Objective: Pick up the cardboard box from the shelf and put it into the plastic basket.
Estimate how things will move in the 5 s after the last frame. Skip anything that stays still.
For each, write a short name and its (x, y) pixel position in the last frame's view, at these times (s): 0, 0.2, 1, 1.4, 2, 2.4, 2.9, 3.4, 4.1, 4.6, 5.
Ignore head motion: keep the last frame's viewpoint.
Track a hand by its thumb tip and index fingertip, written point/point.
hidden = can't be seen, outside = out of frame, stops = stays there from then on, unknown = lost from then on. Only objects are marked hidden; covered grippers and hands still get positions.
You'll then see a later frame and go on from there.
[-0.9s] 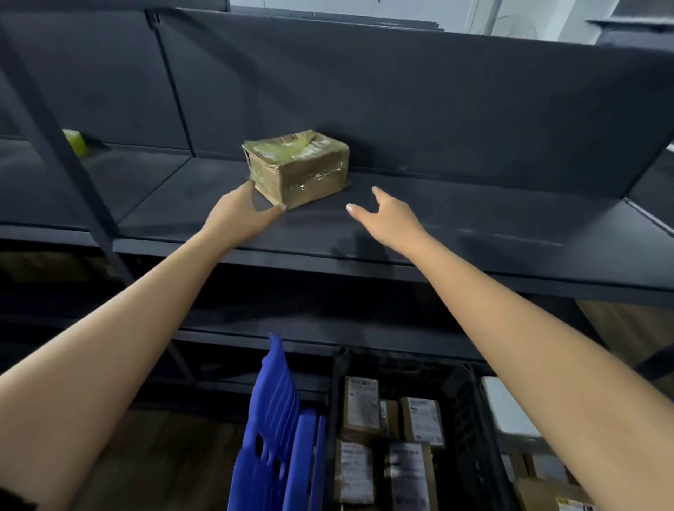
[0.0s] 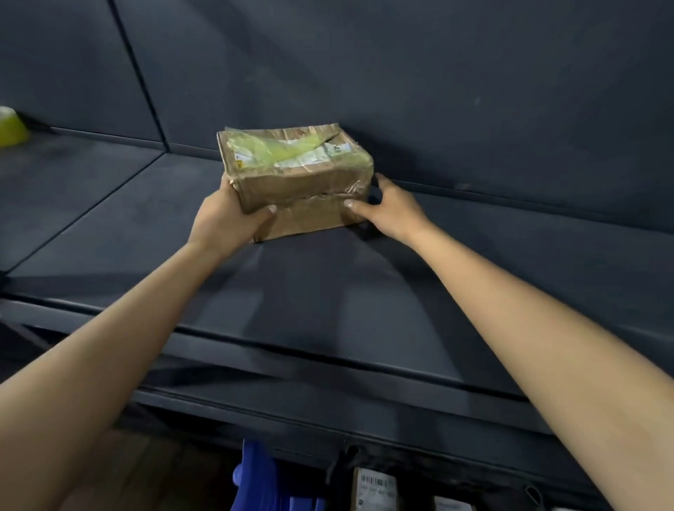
taped cardboard box with yellow-green plastic on top: (298, 179) (299, 179) (308, 355) outside outside hidden hidden hidden outside outside outside
left hand: (271, 207)/(246, 181) (270, 206)/(247, 179) (221, 427)/(193, 339) outside outside unknown
right hand: (347, 199)/(374, 172) (347, 196)/(354, 190) (423, 429)/(431, 384) outside outside outside unknown

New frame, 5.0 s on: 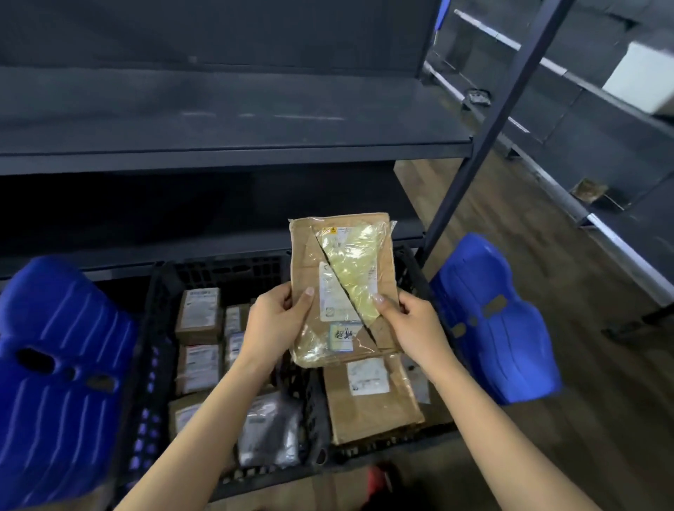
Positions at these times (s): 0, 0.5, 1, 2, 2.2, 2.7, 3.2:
taped cardboard box with yellow-green plastic on top: (344, 288) (456, 292) (445, 349) (436, 364) (435, 364) (440, 358) (431, 362)
left hand: (309, 286)/(312, 301) (428, 298)/(422, 317) (424, 356)/(424, 365) (407, 380)/(418, 374) (404, 377)/(416, 374) (441, 383)/(418, 341) (401, 394)/(405, 352)
right hand: (374, 294)/(368, 294) (482, 294)/(491, 313) (467, 347)/(463, 351) (455, 364)/(450, 369) (454, 366)/(449, 367) (453, 391)/(460, 341) (448, 401)/(446, 347)

